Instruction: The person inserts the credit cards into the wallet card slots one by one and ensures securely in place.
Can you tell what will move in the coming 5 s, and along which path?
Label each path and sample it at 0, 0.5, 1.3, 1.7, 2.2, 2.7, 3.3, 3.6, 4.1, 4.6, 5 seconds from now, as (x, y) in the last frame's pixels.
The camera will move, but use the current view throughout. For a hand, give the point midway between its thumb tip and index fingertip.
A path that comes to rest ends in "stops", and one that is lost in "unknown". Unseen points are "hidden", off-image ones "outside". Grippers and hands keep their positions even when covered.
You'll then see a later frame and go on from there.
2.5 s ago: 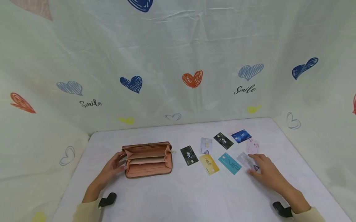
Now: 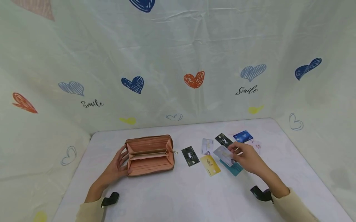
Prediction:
silver-lavender credit card: (225, 155) (195, 150) (160, 140) (148, 139) (141, 138) (139, 138) (138, 137) (138, 138) (137, 140) stops
right hand: (229, 155) (199, 148) (162, 138) (150, 137) (142, 137) (139, 137) (139, 136) (138, 136) (135, 137) (134, 139) (133, 140)

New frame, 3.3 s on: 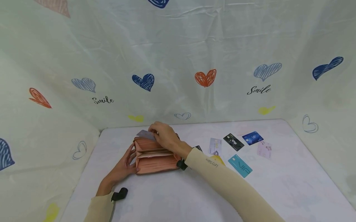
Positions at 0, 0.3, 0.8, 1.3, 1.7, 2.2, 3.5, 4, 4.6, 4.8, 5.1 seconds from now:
right hand: (147, 133) (146, 134) (144, 135) (142, 137) (142, 138) (146, 136) (151, 141) (178, 141) (219, 144) (230, 145) (247, 147)

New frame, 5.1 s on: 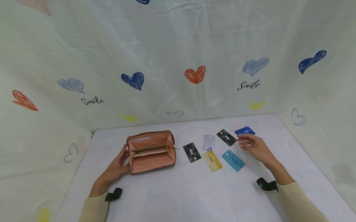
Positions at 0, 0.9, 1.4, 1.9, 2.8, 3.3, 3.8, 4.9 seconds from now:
dark blue credit card: (245, 131) (244, 133) (245, 133) (245, 133) (248, 137) (238, 133) (216, 138) (171, 130)
right hand: (239, 142) (251, 133) (251, 132) (246, 132) (252, 135) (241, 131) (219, 135) (174, 129)

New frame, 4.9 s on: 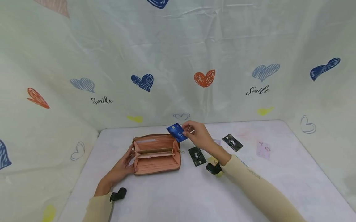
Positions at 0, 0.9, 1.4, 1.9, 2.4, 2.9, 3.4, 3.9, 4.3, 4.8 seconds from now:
dark blue credit card: (178, 133) (166, 134) (166, 136) (165, 138) (164, 140) (162, 140) (161, 140) (165, 139) stops
right hand: (180, 132) (168, 132) (167, 135) (165, 137) (164, 139) (164, 141) (163, 143) (174, 147) (198, 145) (231, 147)

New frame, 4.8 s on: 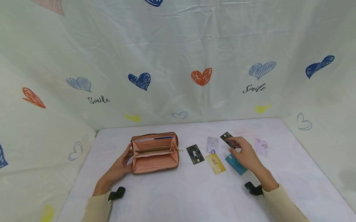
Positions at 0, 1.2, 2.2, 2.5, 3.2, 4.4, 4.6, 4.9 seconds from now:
pale pink patterned credit card: (261, 147) (261, 147) (253, 146) (253, 146) (251, 145) (209, 145) (204, 144) (194, 143)
right hand: (229, 145) (264, 148) (255, 147) (255, 147) (255, 142) (213, 142) (206, 141) (197, 139)

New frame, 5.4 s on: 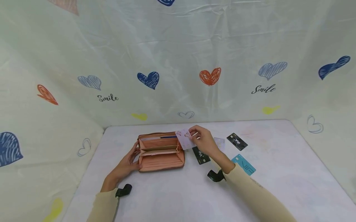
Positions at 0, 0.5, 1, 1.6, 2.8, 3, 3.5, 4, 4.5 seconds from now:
pale pink patterned credit card: (186, 139) (175, 133) (162, 134) (155, 132) (150, 135) (150, 136) (148, 139) stops
right hand: (187, 136) (175, 129) (162, 131) (155, 130) (147, 133) (148, 134) (146, 137) stops

